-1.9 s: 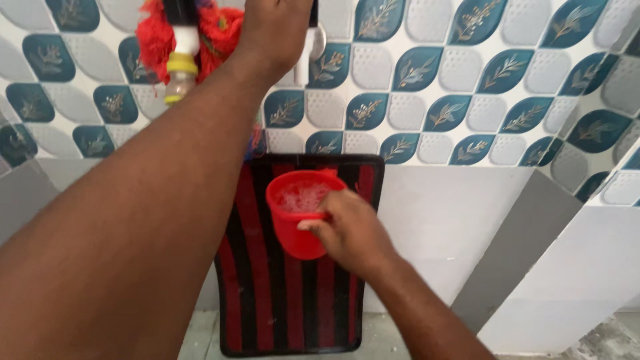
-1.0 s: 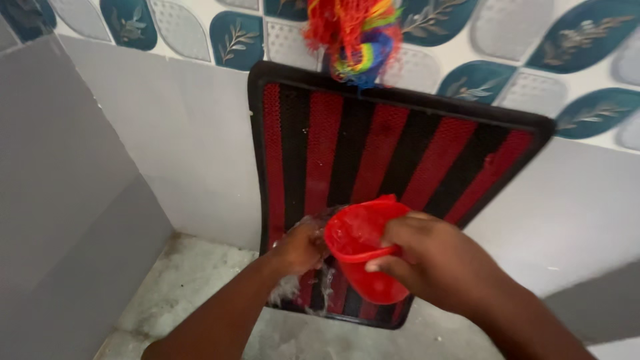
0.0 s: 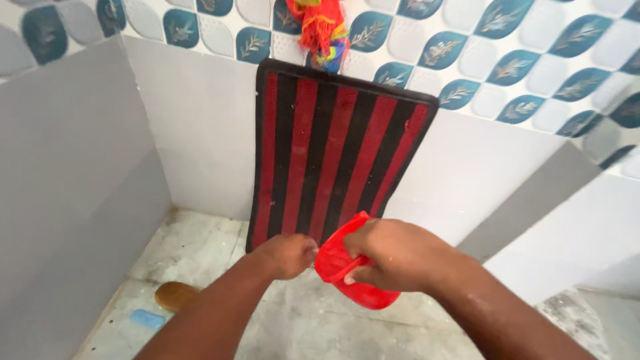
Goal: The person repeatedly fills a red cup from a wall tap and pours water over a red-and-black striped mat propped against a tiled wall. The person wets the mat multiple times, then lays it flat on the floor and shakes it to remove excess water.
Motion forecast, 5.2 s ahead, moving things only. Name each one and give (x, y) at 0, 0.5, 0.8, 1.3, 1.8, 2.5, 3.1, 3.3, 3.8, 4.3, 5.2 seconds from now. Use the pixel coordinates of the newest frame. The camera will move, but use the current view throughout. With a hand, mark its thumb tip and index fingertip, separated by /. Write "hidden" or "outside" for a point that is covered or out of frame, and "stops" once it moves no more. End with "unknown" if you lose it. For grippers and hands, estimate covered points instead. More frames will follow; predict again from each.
red plastic cup: (357, 263) (386, 336) (403, 337) (435, 271) (428, 219) (396, 178) (390, 201) (378, 213) (431, 163) (372, 196) (189, 239)
left hand: (313, 255)/(313, 256) (326, 290)/(324, 288) (351, 283)/(355, 279) (373, 252)/(356, 263) (308, 218)/(292, 230) (322, 140)/(325, 138) (298, 162)/(303, 162) (314, 158)/(317, 158) (301, 157)/(305, 160) (291, 175)/(289, 184) (181, 251)/(182, 257)
right hand: (356, 283)/(367, 263) (384, 357)/(383, 332) (388, 334)/(383, 313) (430, 281)/(447, 272) (405, 192)/(410, 187) (365, 167)/(371, 154) (367, 185)/(391, 182) (345, 195)/(361, 190) (384, 152)/(397, 133) (357, 191)/(368, 182) (247, 261)/(244, 244)

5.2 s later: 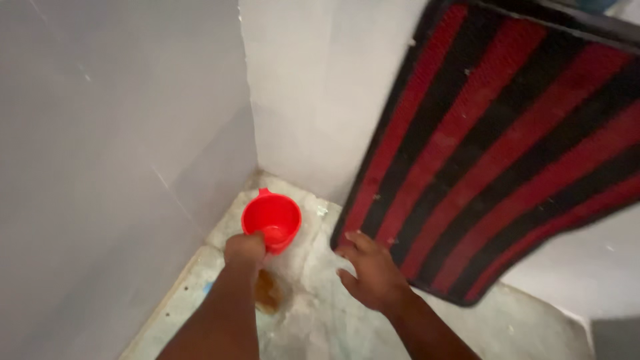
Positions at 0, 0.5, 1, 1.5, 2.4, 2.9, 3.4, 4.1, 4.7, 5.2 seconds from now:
red plastic cup: (272, 221) (269, 211) (260, 217) stops
red-and-black striped mat: (490, 160) (490, 160) (490, 160) (480, 177) (586, 202) (417, 346) (392, 339) (388, 345) (401, 326) (401, 332)
left hand: (263, 233)/(262, 238) (259, 224)/(259, 231) (341, 105)/(321, 92) (483, 60)/outside outside/(624, 36) outside outside outside outside/(368, 315) outside/(348, 305)
right hand: (341, 268)/(338, 246) (318, 263)/(317, 244) (558, 149)/(609, 119) outside outside outside outside outside outside outside

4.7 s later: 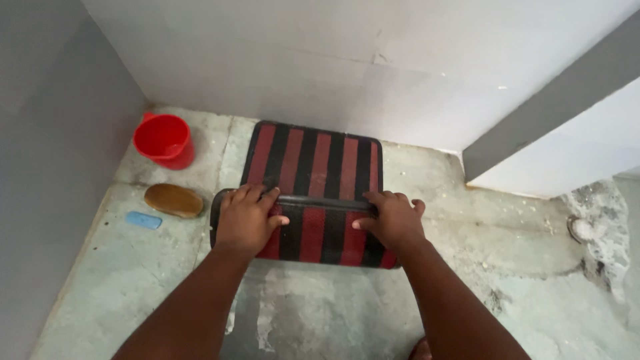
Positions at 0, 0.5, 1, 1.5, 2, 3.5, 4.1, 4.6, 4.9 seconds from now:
red-and-black striped mat: (312, 195) (315, 200) (305, 200) (308, 208) (304, 227) (303, 257) (307, 256) (304, 256) (310, 259)
left hand: (288, 223)/(275, 189) (282, 243)/(254, 184) (240, 266)/(234, 248) (224, 254)/(225, 257) (233, 266)/(229, 274) (240, 271)/(228, 282) (243, 269)/(224, 278) (241, 275)/(222, 284) (242, 273)/(224, 284)
right hand: (354, 229)/(364, 200) (360, 221)/(418, 205) (356, 219)/(397, 213) (420, 237)/(395, 253) (381, 279)/(401, 287) (371, 281)/(377, 281) (374, 284)/(384, 282) stops

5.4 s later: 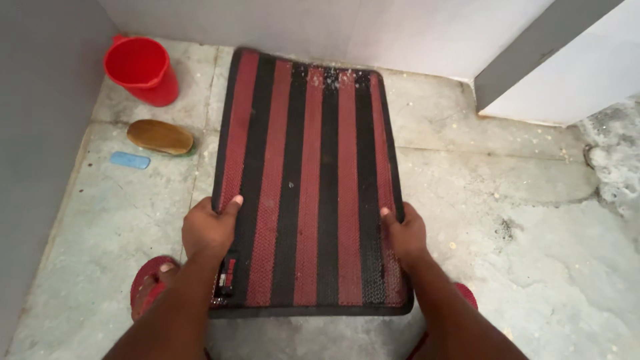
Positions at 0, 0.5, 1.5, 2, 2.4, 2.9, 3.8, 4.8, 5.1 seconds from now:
red-and-black striped mat: (309, 183) (308, 185) (309, 177) (319, 185) (323, 195) (305, 113) outside outside outside
left hand: (240, 201)/(225, 212) (233, 202)/(222, 216) (226, 204)/(222, 216) (243, 205)/(251, 216) (268, 244)/(276, 253) (243, 184)/(240, 174) outside outside outside
right hand: (384, 210)/(388, 207) (389, 211)/(388, 212) (391, 211)/(390, 210) (409, 190)/(411, 192) (414, 178)/(421, 175) (434, 139)/(439, 133) (472, 47)/(486, 26) outside outside

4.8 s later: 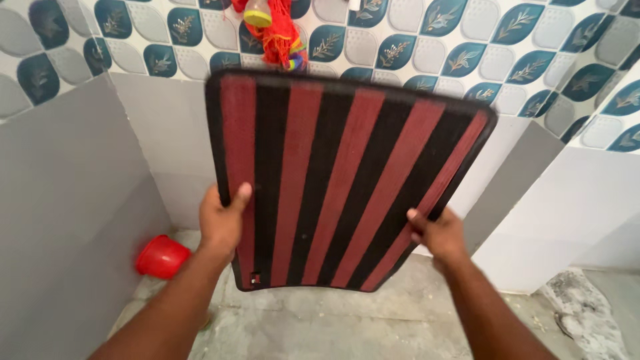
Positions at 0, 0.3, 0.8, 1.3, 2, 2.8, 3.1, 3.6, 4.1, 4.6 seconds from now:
red-and-black striped mat: (335, 185) (329, 201) (316, 202) (336, 200) (321, 203) (314, 191) (336, 193) (318, 212) (323, 212) (329, 177)
left hand: (247, 188)/(240, 187) (251, 194)/(244, 194) (239, 198)/(228, 204) (250, 203)/(246, 206) (233, 199)/(231, 211) (207, 183)/(212, 192) (230, 196)/(241, 208) (235, 207)/(239, 216) (250, 215)/(248, 216) (240, 198)/(237, 196)
right hand: (411, 213)/(416, 207) (404, 219)/(408, 215) (393, 238)/(395, 238) (412, 239)/(415, 234) (395, 240)/(395, 243) (418, 212)/(413, 209) (427, 215)/(426, 212) (404, 233)/(401, 228) (402, 230)/(406, 229) (420, 204)/(421, 205)

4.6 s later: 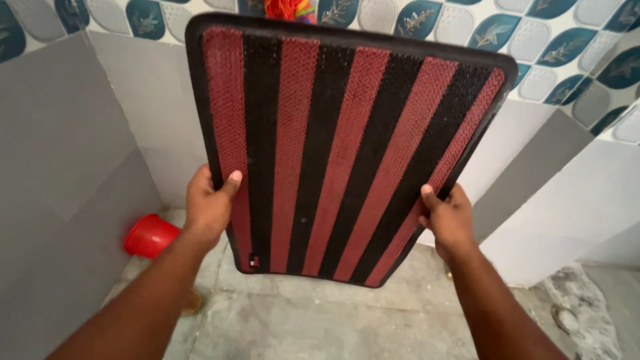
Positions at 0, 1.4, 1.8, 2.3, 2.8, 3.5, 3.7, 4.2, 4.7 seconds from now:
red-and-black striped mat: (332, 155) (323, 164) (315, 182) (298, 235) (316, 232) (327, 256) (337, 249) (324, 258) (321, 254)
left hand: (236, 175)/(233, 172) (221, 185)/(220, 186) (232, 191)/(228, 184) (331, 214)/(335, 208) (245, 188)/(243, 186) (278, 235)/(265, 229) (283, 221)/(269, 215) (274, 227)/(262, 220) (274, 222)/(259, 216)
right hand: (427, 188)/(427, 188) (418, 199)/(417, 198) (402, 217)/(412, 209) (351, 234)/(357, 226) (370, 215)/(374, 205) (379, 243)/(377, 233) (398, 235)/(400, 233) (373, 245)/(378, 240) (372, 240)/(378, 236)

